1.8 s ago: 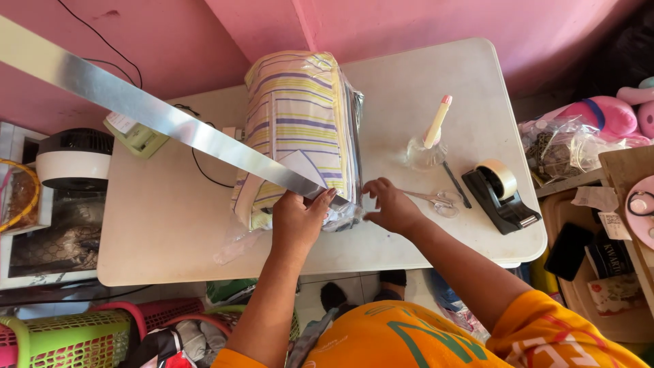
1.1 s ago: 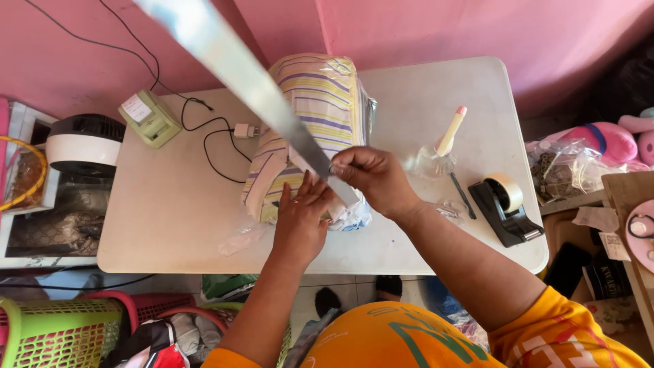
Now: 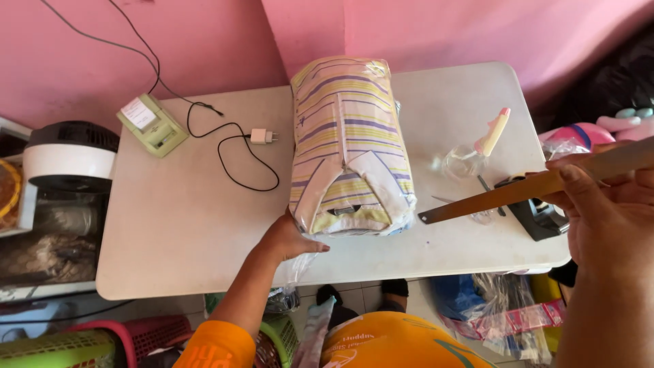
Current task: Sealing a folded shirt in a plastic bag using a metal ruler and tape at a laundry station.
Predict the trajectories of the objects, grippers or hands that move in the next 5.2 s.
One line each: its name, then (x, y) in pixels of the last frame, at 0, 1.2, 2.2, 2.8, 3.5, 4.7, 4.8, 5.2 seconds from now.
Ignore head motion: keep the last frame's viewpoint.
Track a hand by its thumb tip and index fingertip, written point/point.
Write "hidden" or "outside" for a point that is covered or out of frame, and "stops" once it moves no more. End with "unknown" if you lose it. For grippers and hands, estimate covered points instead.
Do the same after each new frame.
long metal ruler: (544, 184) (508, 183) (474, 153) (469, 163) (510, 176) (501, 170) (503, 169) (451, 121)
plastic bag with folded striped shirt: (349, 148) (380, 153) (358, 152) (363, 152) (370, 153) (366, 149) (364, 148) (369, 147)
left hand: (324, 252)/(307, 211) (375, 278)/(375, 264) (366, 277)/(361, 261) (354, 256)/(346, 252) (372, 266)/(371, 250) (385, 256)/(371, 236) (388, 251)/(371, 236) (375, 245)/(373, 233)
right hand: (571, 172)/(603, 147) (409, 218)/(415, 209) (372, 238)/(372, 231) (370, 242)/(372, 238) (379, 248)/(385, 238) (385, 213)/(383, 206) (379, 220)/(381, 209) (375, 227)/(382, 217)

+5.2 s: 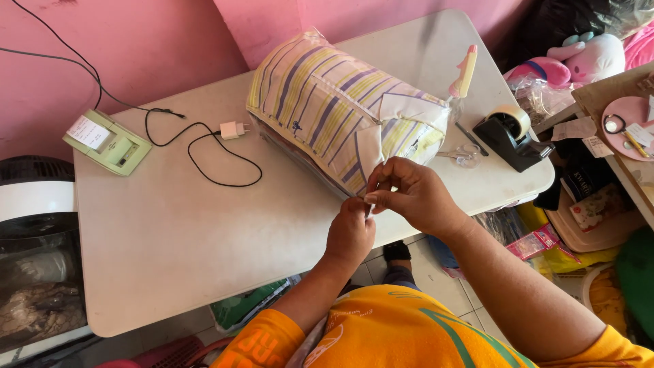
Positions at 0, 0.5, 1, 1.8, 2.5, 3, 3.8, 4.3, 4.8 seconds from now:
long metal ruler: (421, 72) (444, 92) (456, 77) (424, 65) (417, 61) (411, 70) (422, 89) (422, 83) (425, 76)
plastic bag with folded striped shirt: (344, 117) (342, 119) (342, 118) (398, 77) (418, 64) (416, 70) (365, 104) (359, 101) (366, 94)
left hand: (367, 220)/(363, 208) (347, 221)/(343, 209) (371, 227)/(375, 208) (400, 172)/(389, 169) (397, 172)/(386, 168) (395, 170)/(381, 166) (399, 172)/(389, 169) stops
right hand: (369, 196)/(372, 184) (368, 175)/(389, 197) (386, 164)/(414, 185) (495, 136)/(502, 132) (540, 155)/(538, 158) (546, 169)/(542, 179) (373, 202)/(389, 213) (378, 193)/(405, 209) (383, 199)/(418, 205)

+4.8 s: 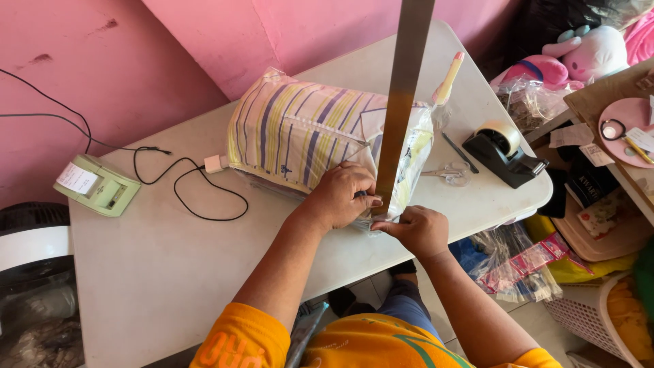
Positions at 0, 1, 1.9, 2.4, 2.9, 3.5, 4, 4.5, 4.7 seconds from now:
long metal ruler: (401, 102) (383, 87) (380, 99) (392, 111) (390, 115) (391, 112) (404, 103) (393, 102) (423, 94)
left hand: (381, 202)/(371, 199) (376, 205)/(363, 202) (376, 203)/(365, 198) (378, 198)/(368, 194) (375, 196)/(366, 194) (373, 197)/(366, 195) (374, 201)/(366, 198) (374, 201)/(367, 196) (369, 216)/(367, 169)
right hand: (372, 227)/(409, 230) (520, 157)/(521, 164) (531, 181)/(529, 201) (357, 238)/(377, 243) (358, 225)/(385, 240) (376, 226)/(406, 224) (367, 228)/(390, 236) (365, 231)/(386, 234) (380, 226)/(391, 207)

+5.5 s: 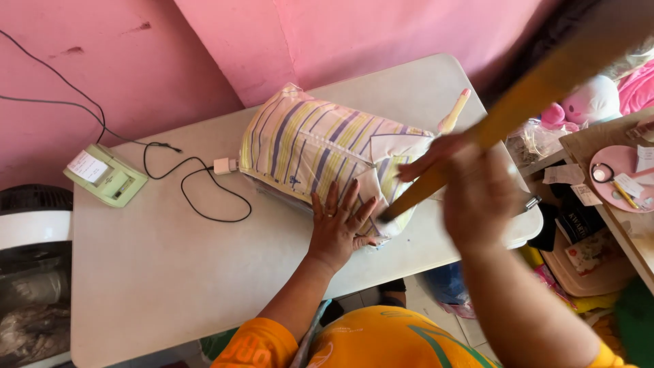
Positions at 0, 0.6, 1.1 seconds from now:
long metal ruler: (501, 121) (435, 151) (411, 149)
plastic bag with folded striped shirt: (332, 158) (343, 174) (334, 175)
left hand: (378, 239)/(377, 199) (265, 154)/(247, 140) (249, 186)/(248, 180)
right hand: (454, 148)/(438, 160) (437, 207)/(436, 182) (418, 188)/(415, 172)

